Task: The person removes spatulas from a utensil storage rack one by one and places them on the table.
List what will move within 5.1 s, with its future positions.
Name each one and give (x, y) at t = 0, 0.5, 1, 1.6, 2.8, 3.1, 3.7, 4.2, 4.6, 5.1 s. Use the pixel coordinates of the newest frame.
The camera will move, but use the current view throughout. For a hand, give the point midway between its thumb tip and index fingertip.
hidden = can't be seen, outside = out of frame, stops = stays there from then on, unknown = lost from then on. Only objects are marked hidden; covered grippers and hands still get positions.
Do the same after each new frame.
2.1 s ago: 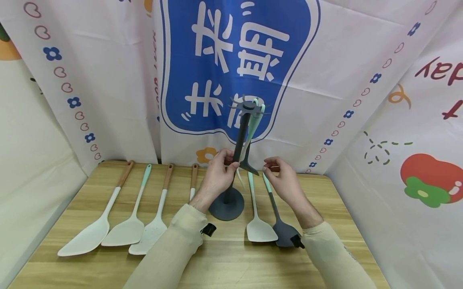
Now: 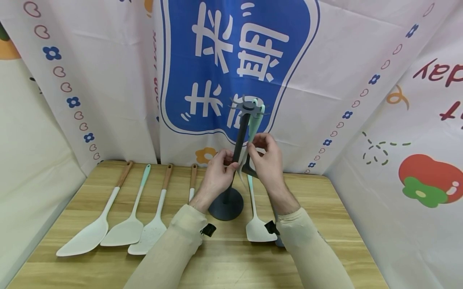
white spatula with mint handle: (247, 151) (250, 156) (256, 160) (261, 160) (282, 164) (291, 169) (302, 175) (308, 183) (309, 191) (306, 200)
right hand: (244, 141) (247, 143) (251, 145) (257, 142) (283, 146) (291, 149) (301, 157) (306, 164) (306, 170) (301, 179)

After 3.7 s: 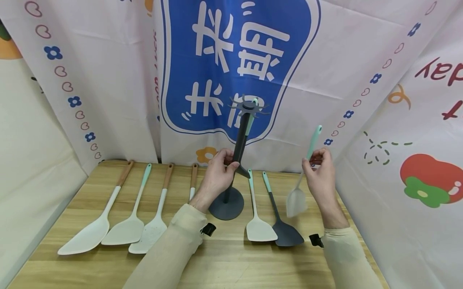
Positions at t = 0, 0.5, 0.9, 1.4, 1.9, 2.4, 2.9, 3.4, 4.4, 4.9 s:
white spatula with mint handle: (302, 174) (308, 183) (310, 191) (307, 199) (302, 205) (298, 207) (296, 209) (294, 210) (291, 205) (291, 205)
right hand: (302, 157) (307, 163) (306, 170) (301, 179) (296, 184) (291, 186) (287, 187) (285, 189) (281, 180) (272, 164)

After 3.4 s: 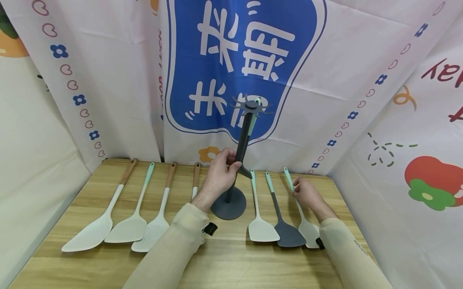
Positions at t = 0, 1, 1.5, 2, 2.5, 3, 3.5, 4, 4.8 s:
dark gray spatula with mint handle: (247, 144) (247, 144) (247, 144) (247, 144) (247, 144) (247, 144) (247, 145) (251, 145) (264, 145)
right hand: (287, 189) (284, 180) (275, 164) (264, 151) (255, 136) (246, 130) (243, 132) (247, 129) (262, 129)

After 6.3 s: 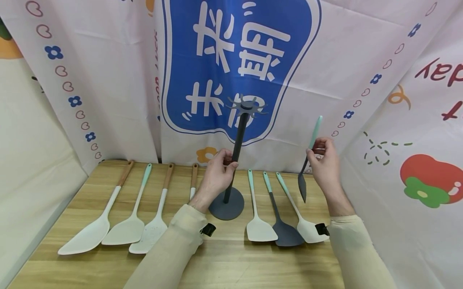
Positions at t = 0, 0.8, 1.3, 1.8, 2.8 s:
dark gray spatula with mint handle: (307, 161) (319, 174) (324, 185) (326, 196) hidden
right hand: (305, 146) (315, 158) (318, 167) (319, 177) unknown

